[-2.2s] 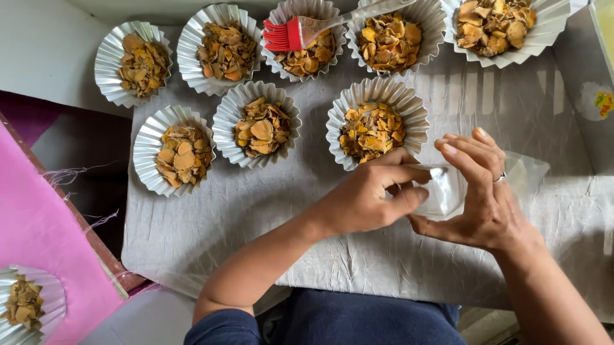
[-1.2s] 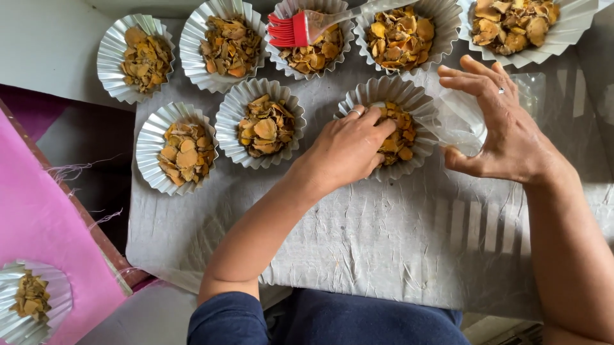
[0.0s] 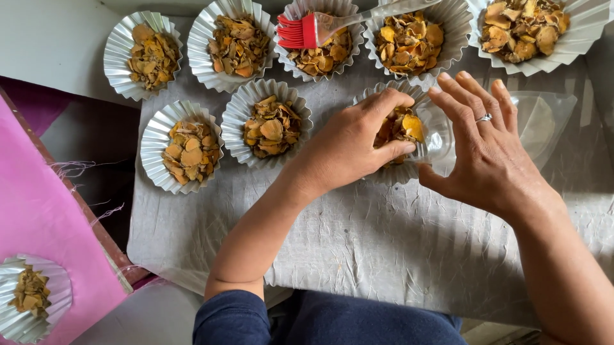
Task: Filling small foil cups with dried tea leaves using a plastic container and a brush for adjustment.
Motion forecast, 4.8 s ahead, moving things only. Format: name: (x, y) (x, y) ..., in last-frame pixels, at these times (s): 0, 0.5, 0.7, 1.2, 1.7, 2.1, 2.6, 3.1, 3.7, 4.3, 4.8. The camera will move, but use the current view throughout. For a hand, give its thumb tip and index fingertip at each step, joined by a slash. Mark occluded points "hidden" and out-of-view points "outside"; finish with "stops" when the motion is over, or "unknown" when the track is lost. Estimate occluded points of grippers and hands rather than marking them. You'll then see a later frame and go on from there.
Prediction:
clear plastic zip pouch: (499, 129) (467, 127) (460, 130) (465, 132) (476, 126) (475, 132) (467, 130) (454, 129) (449, 129) (494, 119) (531, 121)
bunch of dried yellow-brown slices: (401, 127) (420, 131) (440, 134) (455, 138) (473, 131) (475, 133) (396, 135) (408, 131) (429, 128) (472, 120) (490, 141)
left hand: (412, 151)/(410, 106) (390, 143)/(434, 114) (416, 135)/(440, 115) (416, 143)/(429, 107) (381, 144)/(420, 116) (382, 140)/(401, 126) (396, 136)/(399, 115) (416, 146)/(417, 113) (417, 133)/(428, 85) (420, 141)/(430, 113) (457, 207)/(469, 111)
right hand: (425, 166)/(431, 96) (420, 169)/(440, 87) (421, 170)/(449, 86) (438, 175)/(477, 74) (453, 162)/(482, 74) (451, 169)/(471, 80) (439, 165)/(457, 81) (422, 164)/(443, 88) (419, 164)/(445, 84) (451, 159)/(520, 67) (571, 148)/(597, 37)

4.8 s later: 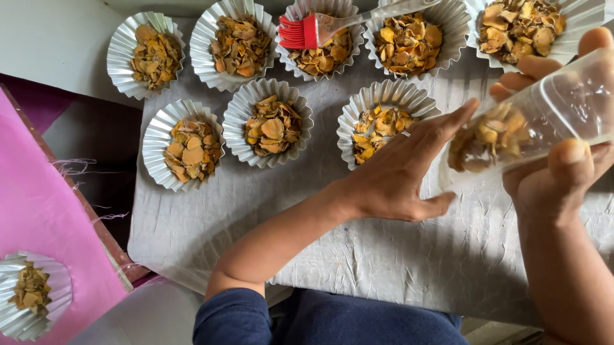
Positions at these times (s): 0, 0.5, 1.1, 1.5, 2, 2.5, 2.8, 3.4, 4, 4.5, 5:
clear plastic zip pouch: (528, 120) (551, 121) (531, 114) (474, 124) (456, 128) (451, 129) (443, 136) (453, 129) (466, 137) (455, 151) (469, 143)
bunch of dried yellow-brown slices: (487, 139) (519, 131) (539, 115) (496, 120) (447, 125) (401, 130) (409, 125) (444, 130) (457, 137) (446, 154) (465, 141)
left hand: (456, 205)/(467, 110) (449, 156)/(474, 139) (393, 129)/(402, 96) (398, 154)/(394, 127) (370, 137)/(384, 137) (406, 140)/(415, 119) (419, 146)/(404, 119) (406, 154)/(420, 144) (330, 195)/(339, 211) (417, 165)/(434, 146) (351, 154)/(383, 124)
right hand: (566, 145)/(591, 38) (511, 159)/(564, 54) (494, 151)/(541, 51) (467, 164)/(478, 78) (444, 169)/(448, 88) (429, 177)/(444, 88) (416, 175)/(431, 94) (439, 176)/(459, 84) (454, 176)/(469, 85) (440, 192)/(447, 102) (457, 184)/(472, 87)

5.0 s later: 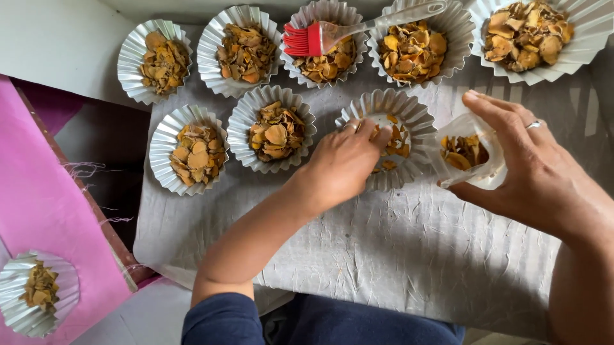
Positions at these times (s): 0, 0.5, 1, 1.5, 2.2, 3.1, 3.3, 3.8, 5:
clear plastic zip pouch: (467, 153) (469, 149) (466, 142) (441, 137) (467, 137) (489, 126) (487, 127) (466, 133) (435, 128)
bunch of dried yellow-brown slices: (463, 151) (466, 148) (450, 143) (408, 132) (464, 139) (488, 129) (488, 130) (467, 133) (420, 128)
left hand: (352, 161)/(384, 131) (358, 144)/(392, 124) (363, 133)/(378, 142) (422, 139)/(417, 116) (413, 141)/(426, 118) (381, 139)/(393, 132) (370, 152)/(383, 139) (358, 147)/(397, 123) (402, 132)/(427, 105)
right hand: (455, 193)/(470, 98) (462, 185)/(478, 97) (442, 179)/(450, 99) (421, 171)/(439, 95) (436, 187)/(486, 83) (458, 170)/(502, 70) (457, 173)/(503, 73) (448, 177)/(473, 79) (423, 171)/(425, 88)

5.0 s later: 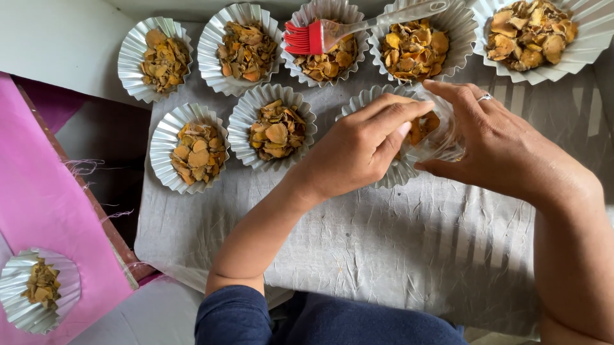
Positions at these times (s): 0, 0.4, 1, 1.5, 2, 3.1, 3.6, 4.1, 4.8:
clear plastic zip pouch: (436, 127) (486, 109) (486, 117) (481, 121) (473, 131) (455, 133) (451, 135) stops
bunch of dried yellow-brown slices: (422, 127) (482, 113) (486, 120) (482, 124) (474, 132) (451, 134) (448, 137) stops
left hand: (404, 130)/(429, 104) (379, 136)/(405, 133) (374, 144)/(389, 142) (361, 130)/(372, 138) (368, 148)/(388, 139) (361, 137)/(383, 133) (350, 147)/(374, 142) (349, 139)/(372, 141) (351, 136)/(369, 143)
right hand: (424, 170)/(427, 86) (457, 159)/(497, 60) (460, 164)/(492, 65) (458, 169)/(485, 71) (456, 176)/(474, 82) (437, 183)/(459, 82) (438, 183)/(453, 91) (438, 185)/(451, 94) (436, 184)/(448, 96)

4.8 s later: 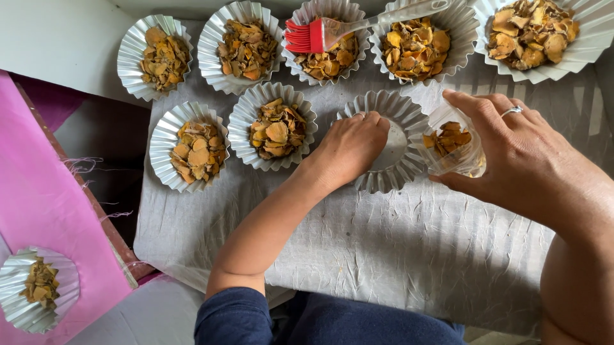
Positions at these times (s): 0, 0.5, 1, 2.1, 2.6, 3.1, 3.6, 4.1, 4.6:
clear plastic zip pouch: (451, 136) (437, 150) (446, 139) (444, 140) (444, 141) stops
bunch of dried yellow-brown slices: (447, 139) (428, 147) (442, 140) (438, 143) (437, 144) stops
left hand: (351, 135)/(369, 142) (398, 135)/(420, 127) (360, 146)/(371, 137) (354, 141)/(361, 143) (358, 148)/(365, 142) (421, 141)/(411, 139) (350, 159)/(354, 151) (343, 143)/(353, 147) (367, 135)/(362, 135)
right hand: (437, 183)/(449, 95) (422, 188)/(426, 103) (435, 186)/(444, 96) (432, 187)/(438, 97) (432, 187)/(439, 97) (428, 188)/(431, 100) (432, 189)/(439, 101) (431, 190)/(437, 99) (428, 191)/(435, 99)

